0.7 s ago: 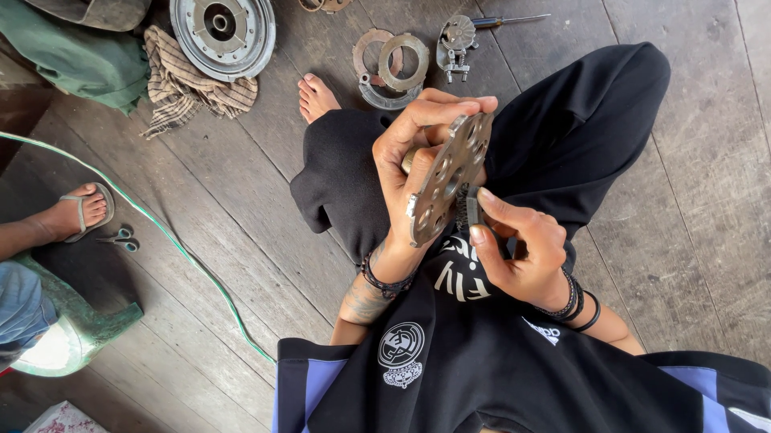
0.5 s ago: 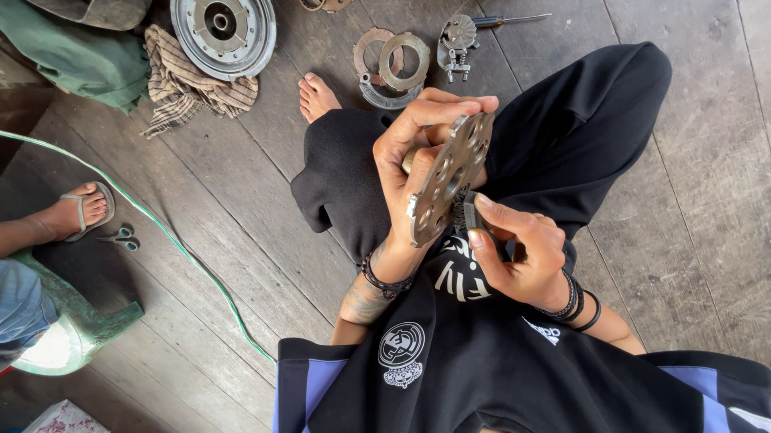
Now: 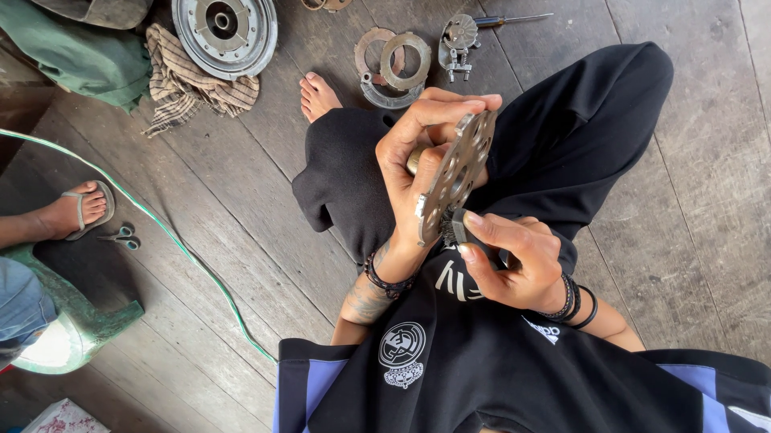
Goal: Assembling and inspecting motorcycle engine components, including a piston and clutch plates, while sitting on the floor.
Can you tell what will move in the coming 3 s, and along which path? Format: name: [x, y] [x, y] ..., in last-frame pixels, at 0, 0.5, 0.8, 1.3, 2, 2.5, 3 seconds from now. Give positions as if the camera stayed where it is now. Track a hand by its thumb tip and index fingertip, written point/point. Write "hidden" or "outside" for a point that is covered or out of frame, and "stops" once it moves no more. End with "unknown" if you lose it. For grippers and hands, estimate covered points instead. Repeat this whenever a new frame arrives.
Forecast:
small dark wire brush: [457, 227] [473, 200] [480, 184] [458, 228] [488, 188] [497, 168] [502, 163]
left hand: [451, 141]/[473, 110] [470, 150]/[489, 113] [468, 151]/[490, 118] [462, 151]/[484, 118] [450, 153]/[478, 120] [448, 164]/[483, 124] [452, 162]/[482, 123]
right hand: [466, 240]/[473, 216] [475, 214]/[495, 186] [483, 205]/[506, 175] [466, 240]/[474, 220] [494, 204]/[505, 176] [499, 186]/[519, 156] [499, 180]/[526, 150]

